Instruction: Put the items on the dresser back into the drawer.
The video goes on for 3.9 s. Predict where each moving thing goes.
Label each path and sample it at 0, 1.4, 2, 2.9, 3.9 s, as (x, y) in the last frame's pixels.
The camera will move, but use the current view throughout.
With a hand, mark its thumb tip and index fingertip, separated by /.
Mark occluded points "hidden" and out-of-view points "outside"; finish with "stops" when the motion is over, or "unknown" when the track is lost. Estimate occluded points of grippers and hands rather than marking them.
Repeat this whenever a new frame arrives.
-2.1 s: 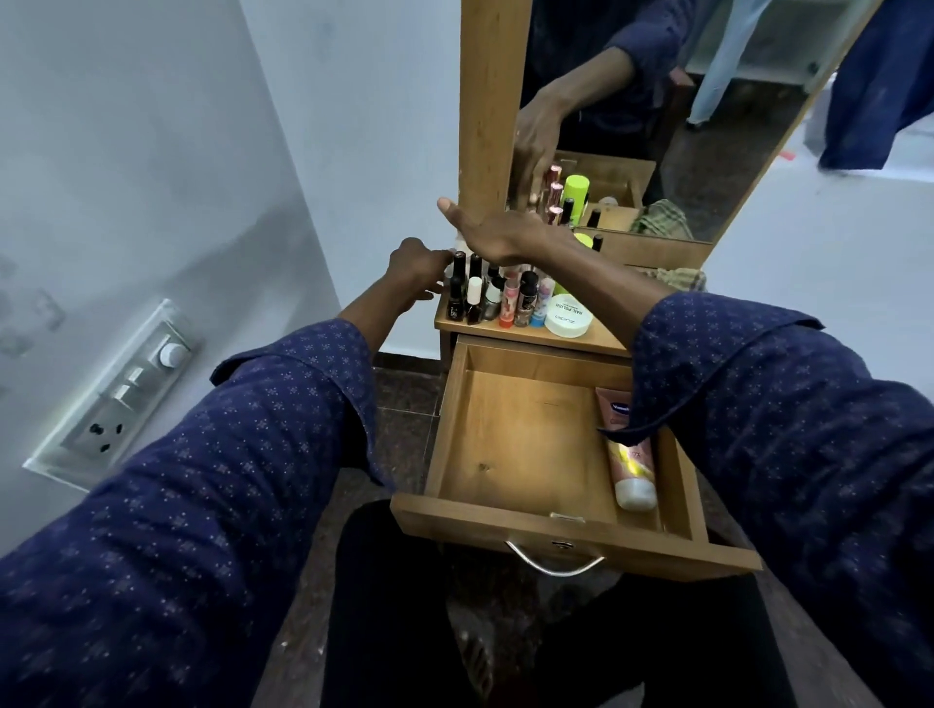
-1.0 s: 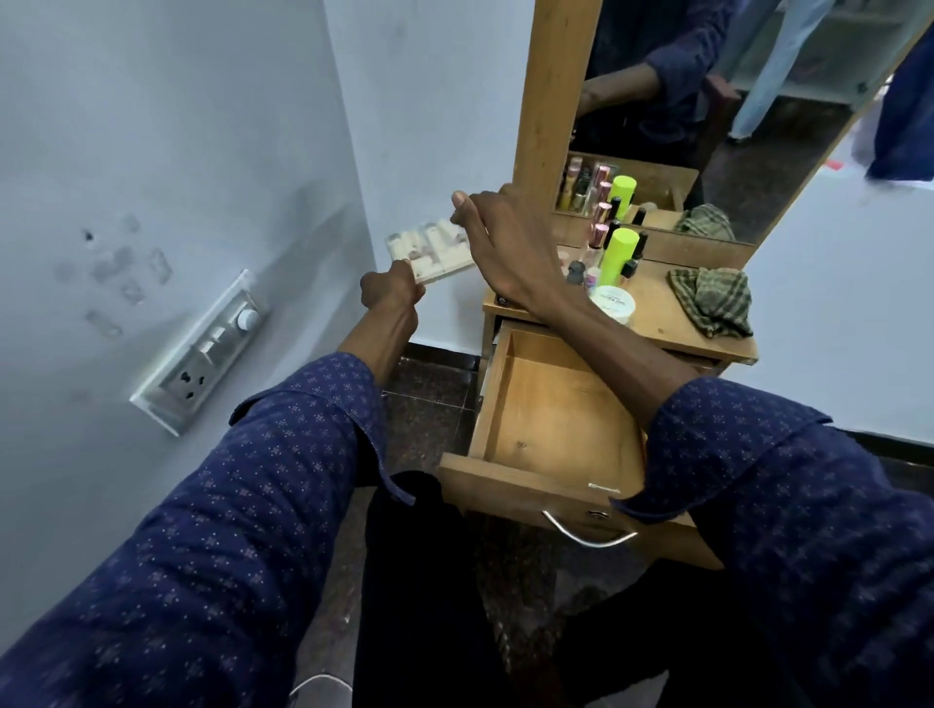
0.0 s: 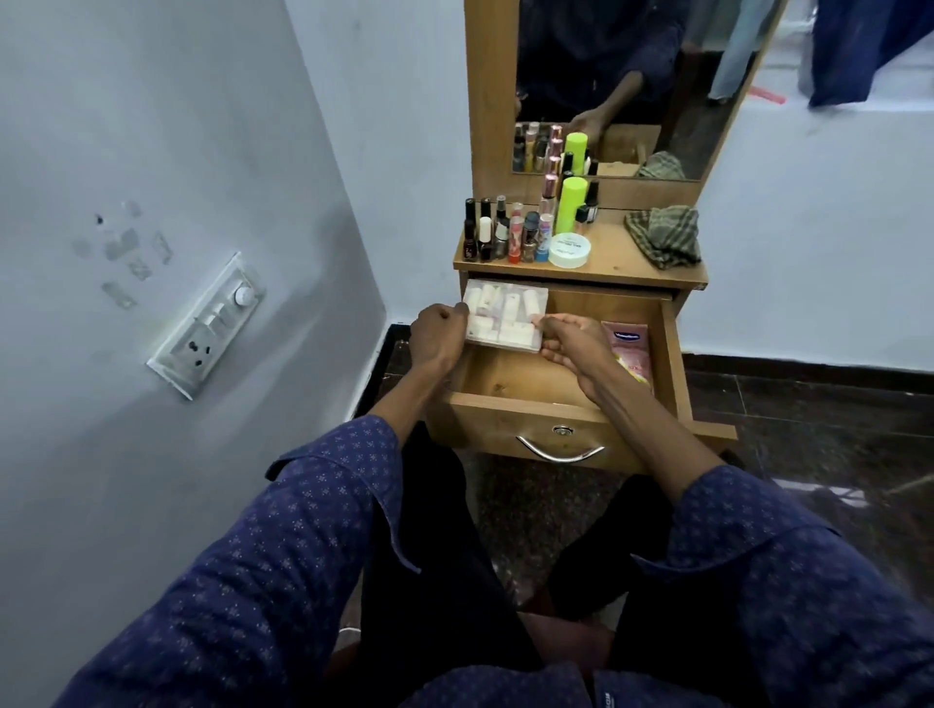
clear plastic box of cream-coloured pieces: (505, 315) (525, 334) stops
green nail polish with black cap: (470, 213) (470, 213) (470, 213) (479, 216) (490, 288)
yellow nail polish with black cap: (485, 210) (485, 210) (485, 210) (493, 211) (512, 278)
left hand: (458, 306)/(465, 321) (501, 353)/(507, 336) (454, 233)/(464, 232) (476, 204)/(477, 200) (479, 267)/(483, 262)
right hand: (534, 322)/(536, 324) (551, 356)/(551, 357) (532, 249)/(529, 256) (491, 199)/(505, 194) (524, 249)/(527, 247)

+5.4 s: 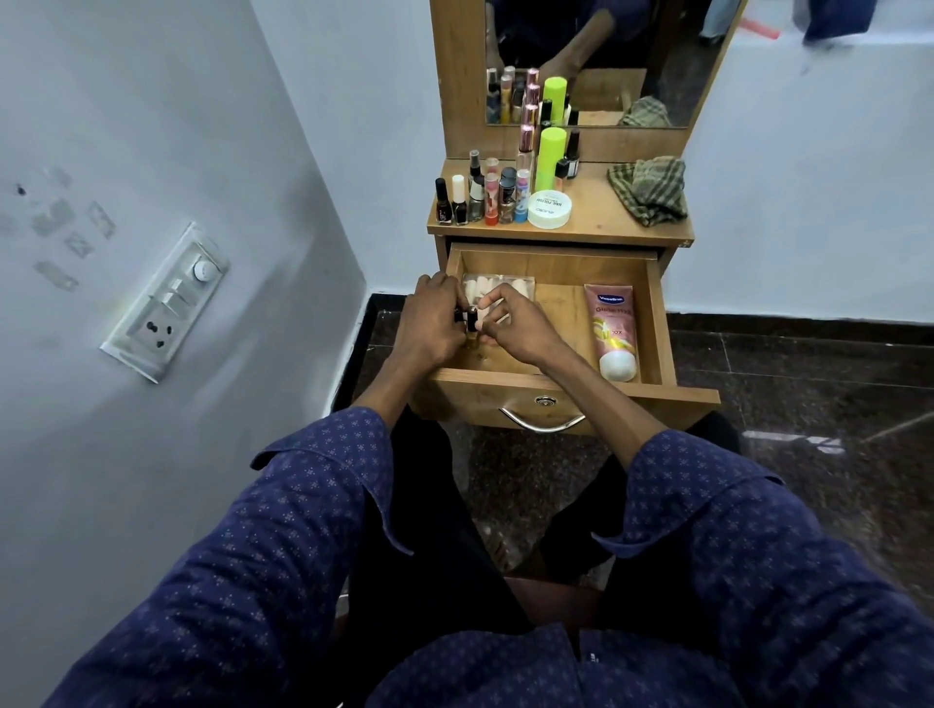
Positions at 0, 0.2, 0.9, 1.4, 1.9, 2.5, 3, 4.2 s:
black nail polish with black cap: (442, 203) (442, 203) (442, 203) (442, 203) (443, 201) (445, 231) (471, 293) (454, 344)
dark nail polish with white cap: (460, 199) (460, 199) (460, 199) (460, 199) (460, 197) (489, 221) (505, 288) (467, 344)
left hand: (464, 333)/(463, 312) (457, 333)/(463, 306) (459, 275)/(453, 264) (441, 193)/(436, 168) (432, 188)/(438, 183) (436, 209)/(430, 212) (472, 276)/(459, 277) (458, 344)/(452, 334)
right hand: (484, 327)/(484, 311) (490, 337)/(480, 315) (509, 273)/(500, 264) (493, 180)/(490, 162) (461, 183)/(462, 168) (513, 212)/(494, 200) (535, 278)/(511, 271) (482, 349)/(481, 335)

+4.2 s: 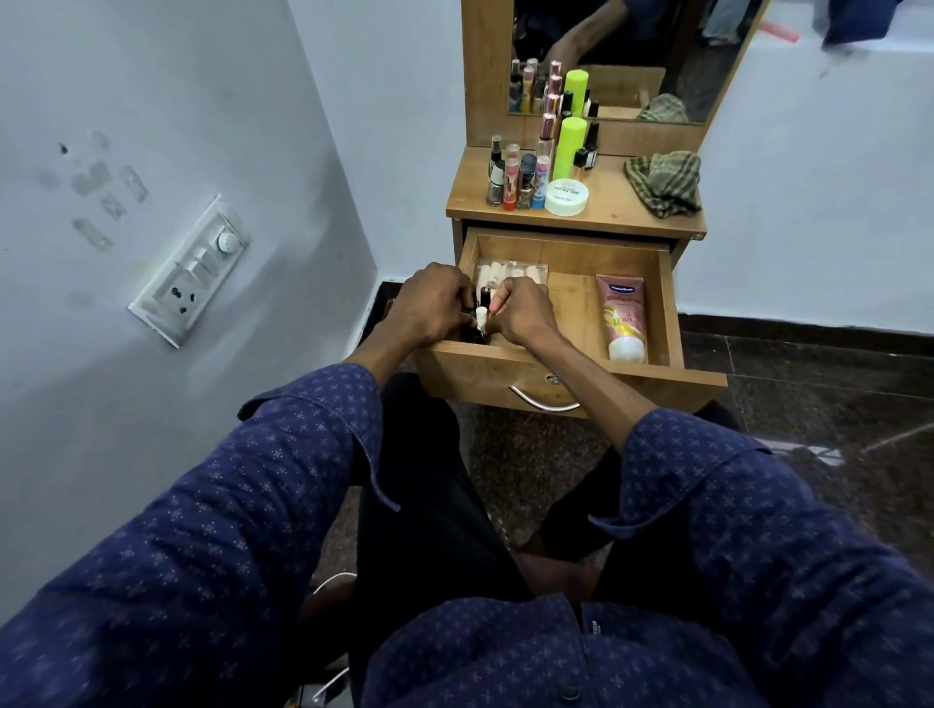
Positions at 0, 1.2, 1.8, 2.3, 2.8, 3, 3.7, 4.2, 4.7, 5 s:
silver glitter nail polish: (495, 188) (495, 188) (495, 188) (495, 188) (493, 185) (493, 188) (484, 264) (471, 326) stops
bronze glitter nail polish with grey cap: (525, 191) (525, 191) (525, 191) (525, 191) (526, 184) (531, 182) (523, 269) (498, 328) (486, 332) (481, 335)
left hand: (470, 324)/(465, 314) (470, 328)/(462, 311) (489, 235)/(468, 246) (491, 179)/(496, 149) (490, 174)/(487, 157) (493, 184)/(483, 169) (501, 248)/(475, 247) (479, 324)/(473, 308) (466, 338)/(468, 321) (466, 338)/(467, 322)
right hand: (493, 331)/(493, 316) (486, 350)/(493, 335) (530, 249)/(519, 250) (535, 172)/(535, 138) (529, 174)/(532, 153) (530, 179)/(532, 158) (518, 257)/(540, 254) (494, 326)/(514, 316) (471, 332)/(494, 330) (467, 337)/(490, 338)

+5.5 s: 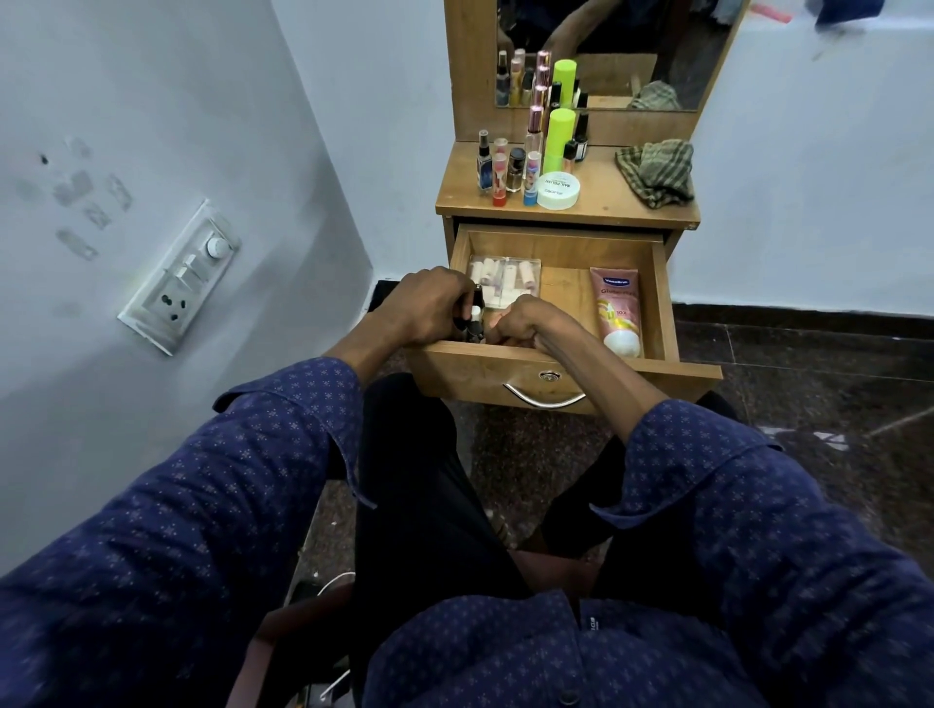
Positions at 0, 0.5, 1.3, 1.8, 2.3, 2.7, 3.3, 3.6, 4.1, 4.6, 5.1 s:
red-pink lip balm tube: (499, 180) (499, 180) (499, 180) (499, 180) (500, 178) (515, 221) (498, 318) (485, 324) (477, 336) (474, 337) (457, 336)
blue and pink lip balm tube: (531, 178) (531, 178) (531, 178) (531, 178) (534, 178) (532, 221) (516, 323) (502, 326) (488, 336) (484, 339) (468, 337)
left hand: (459, 337)/(461, 321) (456, 336)/(459, 321) (486, 285)/(477, 272) (502, 191)/(492, 156) (502, 166)/(501, 157) (509, 205)/(513, 192) (492, 297)/(496, 288) (476, 314)/(487, 302) (461, 337)/(477, 329) (455, 339)/(466, 321) (453, 319)/(462, 320)
right hand: (491, 339)/(498, 339) (489, 341)/(499, 344) (523, 290)/(518, 290) (544, 183)/(543, 162) (533, 172)/(536, 153) (529, 202)/(536, 193) (509, 315)/(525, 299) (496, 326)/(508, 312) (476, 338)/(492, 329) (485, 339)/(488, 337) (499, 334)/(497, 332)

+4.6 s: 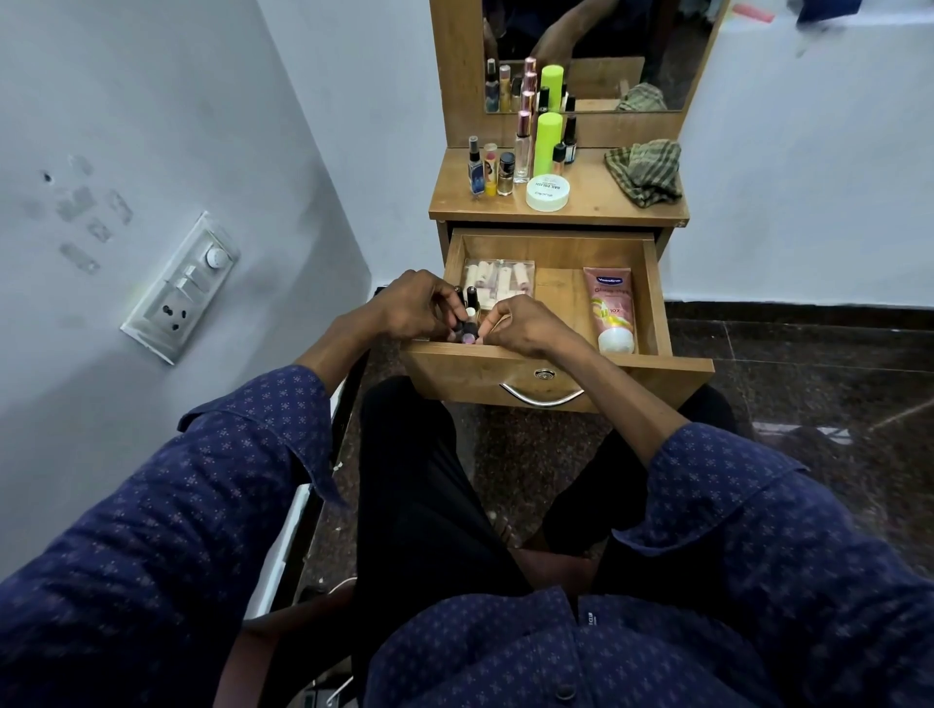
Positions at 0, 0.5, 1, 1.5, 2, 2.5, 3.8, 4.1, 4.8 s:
yellow lip balm tube: (490, 171) (490, 171) (490, 171) (490, 171) (490, 171) (490, 171) (510, 270) (493, 325) (480, 339)
small glass bottle with dark round cap: (505, 174) (505, 174) (505, 174) (505, 174) (505, 174) (505, 174) (528, 258) (507, 314) (493, 336)
left hand: (450, 341)/(461, 324) (448, 322)/(457, 322) (455, 326)/(461, 325) (463, 310)/(470, 311) (482, 256)/(481, 258) (487, 173)/(477, 138) (510, 253)/(503, 251) (488, 315)/(489, 308) (458, 337)/(484, 338)
right hand: (480, 341)/(483, 338) (494, 336)/(492, 334) (504, 339)/(486, 345) (501, 339)/(487, 346) (521, 254)/(512, 256) (510, 167)/(513, 140) (518, 244)/(536, 246) (502, 304)/(518, 305) (486, 345)/(496, 330)

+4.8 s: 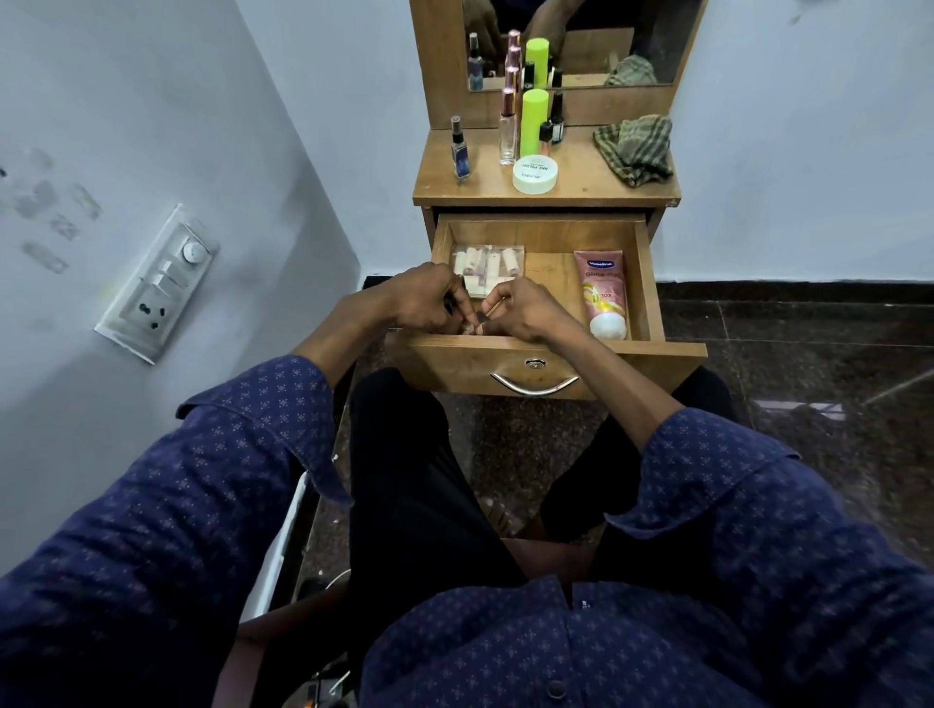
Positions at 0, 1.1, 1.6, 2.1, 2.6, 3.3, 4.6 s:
small peach nail polish with black cap: (545, 139) (545, 139) (545, 139) (550, 129) (557, 123) (494, 328) hidden
left hand: (447, 327)/(474, 327) (470, 295)/(471, 295) (465, 199)/(463, 196) (487, 166)/(480, 163) (466, 211)/(466, 211) (452, 252)/(451, 254) (468, 264)/(459, 268)
right hand: (476, 334)/(486, 318) (511, 305)/(493, 306) (515, 194)/(511, 192) (543, 126)/(556, 115) (555, 122)/(561, 116) (499, 337)/(499, 327) (513, 307)/(508, 310)

